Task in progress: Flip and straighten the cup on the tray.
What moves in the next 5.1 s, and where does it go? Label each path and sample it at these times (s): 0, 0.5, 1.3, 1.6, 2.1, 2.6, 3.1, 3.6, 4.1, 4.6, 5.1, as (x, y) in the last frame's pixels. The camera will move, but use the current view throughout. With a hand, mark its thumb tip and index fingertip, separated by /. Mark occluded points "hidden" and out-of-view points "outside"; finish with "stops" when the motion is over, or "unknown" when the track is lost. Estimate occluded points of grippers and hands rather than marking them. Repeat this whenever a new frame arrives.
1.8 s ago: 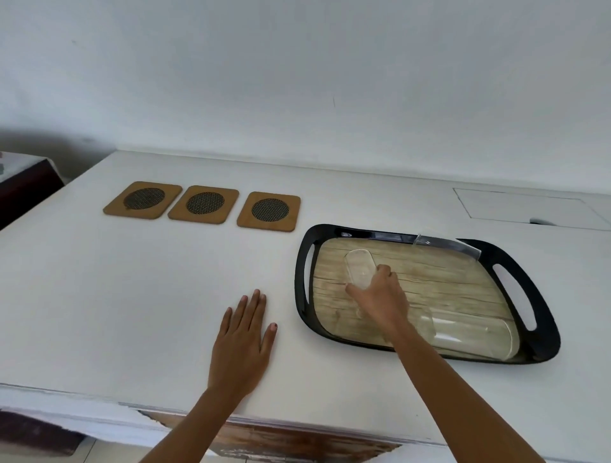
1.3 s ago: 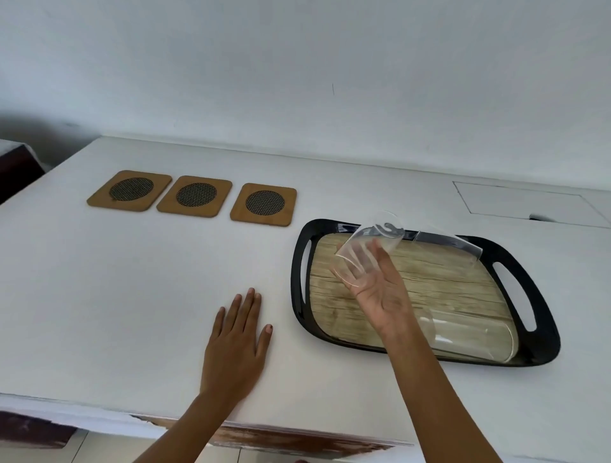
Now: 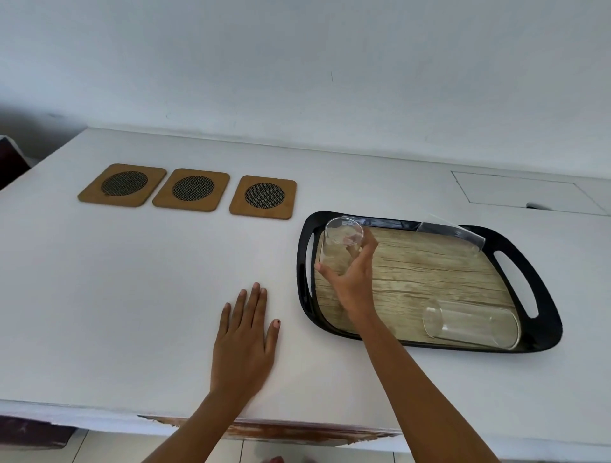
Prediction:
clear drinking glass: (472, 324) (472, 324) (448, 297) (438, 259) (406, 252) stops
clear drinking glass: (451, 237) (451, 237) (451, 237) (451, 237) (451, 237) (451, 237) (451, 237) (450, 242) (486, 250) (497, 244) (488, 255)
right hand: (315, 266)/(357, 228) (410, 291)/(420, 275) (444, 326)/(453, 282) (404, 271)/(442, 249) (377, 259)/(411, 249) (376, 259)/(410, 247) (454, 244)/(489, 228) (447, 266)/(474, 242) (489, 246)/(514, 247) (512, 250)/(470, 252) (445, 270)/(480, 259)

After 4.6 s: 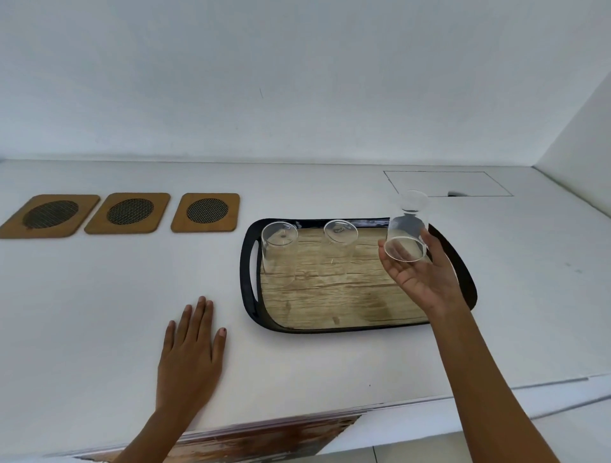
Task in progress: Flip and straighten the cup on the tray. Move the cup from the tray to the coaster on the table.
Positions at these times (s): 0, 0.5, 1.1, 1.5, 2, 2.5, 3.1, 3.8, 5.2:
clear drinking glass: (280, 247) (280, 247) (280, 247) (280, 247) (280, 247) (280, 247) (276, 242) (205, 187) (202, 189)
clear drinking glass: (408, 227) (408, 238) (398, 248) stops
left hand: (221, 329)/(207, 306) (221, 332)/(206, 304) (221, 331)/(205, 302) (220, 330)/(205, 302) (221, 330)/(206, 303) (195, 310)/(180, 283) (155, 273)/(145, 256) stops
right hand: (418, 230)/(392, 237) (375, 257)/(404, 243) (370, 266)/(399, 250) (369, 266)/(401, 250) (379, 260)/(419, 244) (286, 270)/(308, 246) (254, 250)/(290, 228) (186, 192)/(216, 173) (184, 190)/(223, 170)

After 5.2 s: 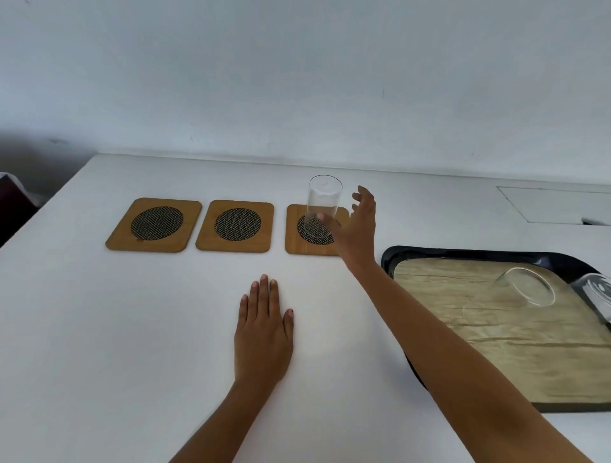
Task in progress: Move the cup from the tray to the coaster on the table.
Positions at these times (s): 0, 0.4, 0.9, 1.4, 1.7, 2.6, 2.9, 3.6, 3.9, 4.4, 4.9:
clear drinking glass: (513, 295) (513, 295) (513, 295) (516, 293) (471, 271) (249, 205) (237, 197) stops
left hand: (286, 310)/(269, 284) (287, 313)/(268, 290) (283, 313)/(267, 289) (288, 314)/(268, 287) (290, 321)/(268, 290) (239, 309)/(223, 283) (239, 308)/(223, 282) (238, 306)/(223, 284) (238, 307)/(221, 281) (237, 316)/(223, 291) (362, 332)/(343, 305)
right hand: (320, 213)/(360, 190) (444, 262)/(479, 245) (485, 310)/(551, 301) (481, 303)/(527, 296) (440, 285)/(486, 264) (222, 217)/(258, 191) (215, 207)/(248, 183) (213, 212)/(245, 185) (225, 207)/(257, 183) (344, 227)/(361, 212) (555, 311)/(570, 303)

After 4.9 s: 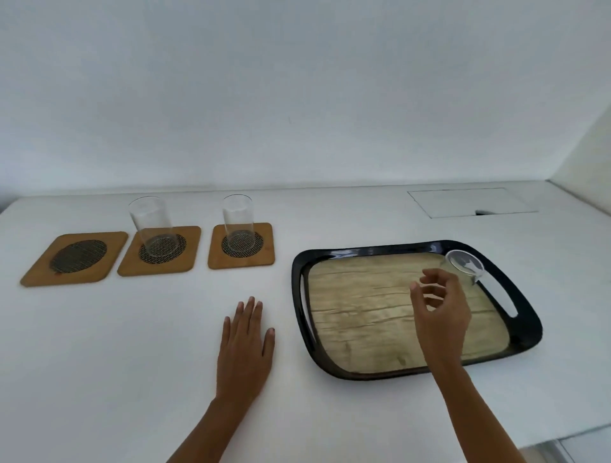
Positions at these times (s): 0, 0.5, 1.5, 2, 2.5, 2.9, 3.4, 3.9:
clear drinking glass: (456, 272) (455, 279) (334, 251) (149, 247) (76, 235) (63, 230) stops
left hand: (271, 327)/(258, 307) (276, 330)/(261, 306) (205, 326)/(203, 299) (48, 315)/(42, 300) (31, 321)/(24, 299) stops
right hand: (415, 281)/(425, 273) (423, 291)/(470, 284) (300, 262)/(334, 246) (118, 265)/(161, 238) (49, 255)/(82, 229) (44, 249)/(76, 223) (47, 250)/(79, 222) (41, 255)/(83, 221)

